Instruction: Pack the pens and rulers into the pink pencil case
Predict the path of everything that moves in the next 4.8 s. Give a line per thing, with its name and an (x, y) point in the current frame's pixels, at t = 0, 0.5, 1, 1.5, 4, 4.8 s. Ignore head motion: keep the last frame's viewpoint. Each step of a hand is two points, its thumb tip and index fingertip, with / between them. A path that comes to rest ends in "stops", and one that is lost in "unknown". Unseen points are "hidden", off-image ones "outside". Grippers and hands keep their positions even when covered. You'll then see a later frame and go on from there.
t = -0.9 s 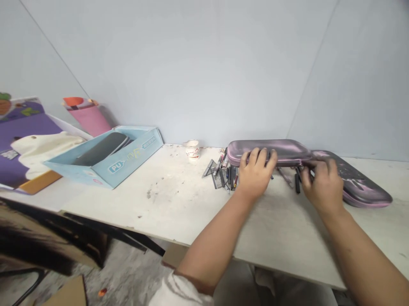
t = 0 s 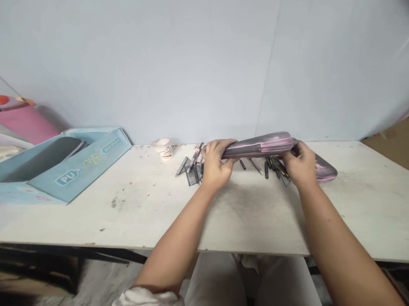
pink zippered pencil case: (256, 146) (224, 131) (217, 137) (238, 157) (233, 167) (261, 168)
left hand: (236, 156)/(236, 143) (223, 144)/(219, 138) (220, 148)/(217, 149) (228, 153)/(225, 152) unknown
right hand: (281, 147)/(282, 146) (261, 156)/(262, 157) (242, 167)/(245, 166) (254, 148)/(247, 148) (256, 173)/(251, 163) (287, 172)/(285, 161)

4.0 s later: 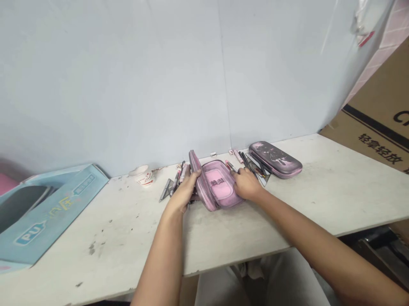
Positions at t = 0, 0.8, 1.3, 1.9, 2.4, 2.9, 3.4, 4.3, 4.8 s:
pink zippered pencil case: (214, 182) (239, 177) (229, 180) stops
thick pale pink pen: (185, 172) (185, 172) (185, 172) hidden hidden (212, 175) (233, 191) (174, 197) (172, 196)
right hand: (237, 182)/(232, 173) (265, 174)/(261, 165) (259, 173)/(257, 167) (253, 171)/(252, 167) (218, 178)/(216, 175) (211, 155)/(208, 154) (228, 170)/(222, 171) (189, 213)/(193, 211) (188, 195)/(193, 192)

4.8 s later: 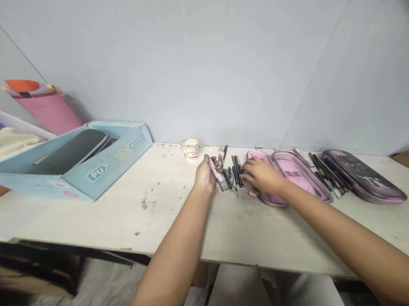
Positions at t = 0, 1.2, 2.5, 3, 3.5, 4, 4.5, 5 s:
thick pale pink pen: (216, 173) hidden hidden (282, 167) (276, 167) (247, 160) (246, 166) (273, 185)
black marker pen: (237, 171) (253, 167) hidden hidden hidden hidden hidden hidden
left hand: (207, 155)/(214, 158) (240, 167)/(240, 160) (239, 162)/(238, 165) (286, 170)/(282, 166) (279, 171)/(272, 160) (240, 146)/(256, 153) (233, 148)/(250, 156) (285, 169)/(281, 173)
right hand: (241, 176)/(242, 175) (263, 175)/(266, 174) (255, 186)/(249, 182) (298, 162)/(293, 157) (288, 166)/(282, 165) (276, 172)/(262, 176) (275, 172)/(261, 182) (282, 170)/(273, 163)

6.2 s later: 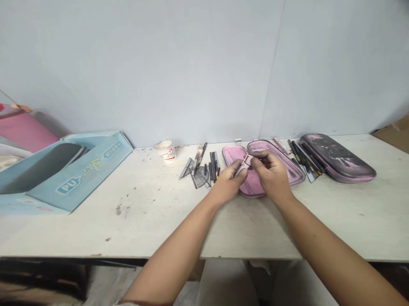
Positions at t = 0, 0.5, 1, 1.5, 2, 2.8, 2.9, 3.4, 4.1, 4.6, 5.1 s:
thick pale pink pen: (242, 167) (241, 168) (224, 167) (207, 165) (216, 162) (259, 166) (264, 166) (287, 168) stops
left hand: (250, 170)/(252, 167) (249, 171)/(250, 168) (235, 153)/(236, 160) (193, 148)/(207, 153) (204, 144)/(216, 151) (278, 191)/(277, 181) (273, 184)/(274, 177) (176, 161)/(179, 156) (198, 169)/(201, 165) (203, 165)/(203, 167) (267, 160)/(268, 160)
right hand: (252, 161)/(251, 158) (251, 163)/(250, 160) (254, 162)/(239, 156) (237, 170)/(224, 177) (239, 167)/(232, 172) (291, 168)/(294, 165) (286, 168)/(288, 166) (235, 165)/(236, 163) (206, 177)/(214, 170) (209, 173)/(215, 169) (271, 168)/(272, 164)

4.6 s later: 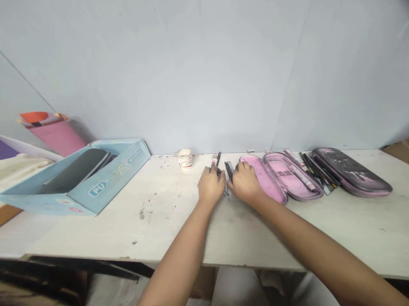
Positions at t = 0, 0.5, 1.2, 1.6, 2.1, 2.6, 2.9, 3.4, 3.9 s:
black marker pen: hidden (312, 172) (312, 181) (306, 182) stops
slim pink patterned pen: (214, 164) (214, 164) (214, 164) (214, 164) (246, 169) (244, 175) (244, 169) (248, 169) (250, 174)
left hand: (224, 172)/(222, 174) (287, 170)/(287, 170) (246, 168)/(247, 168) (213, 176)/(206, 174) (238, 174)/(239, 185) (247, 159)/(247, 164) (236, 159)/(234, 159) (242, 165)/(238, 166) (220, 158)/(218, 166)
right hand: (229, 180)/(234, 177) (291, 177)/(291, 174) (298, 184)/(298, 182) (253, 176)/(254, 174) (252, 157)/(248, 152) (275, 158)/(274, 158) (257, 169)/(255, 179) (261, 169)/(258, 168) (252, 178)/(251, 176)

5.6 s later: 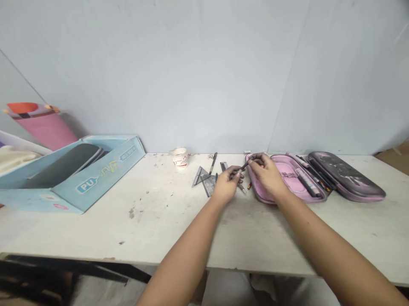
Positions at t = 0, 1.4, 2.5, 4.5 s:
left hand: (243, 174)/(243, 170) (231, 173)/(234, 168) (240, 178)/(242, 174) (247, 171)/(249, 160)
right hand: (250, 161)/(249, 159) (273, 158)/(266, 158) (258, 170)/(256, 171) (263, 161)/(268, 179)

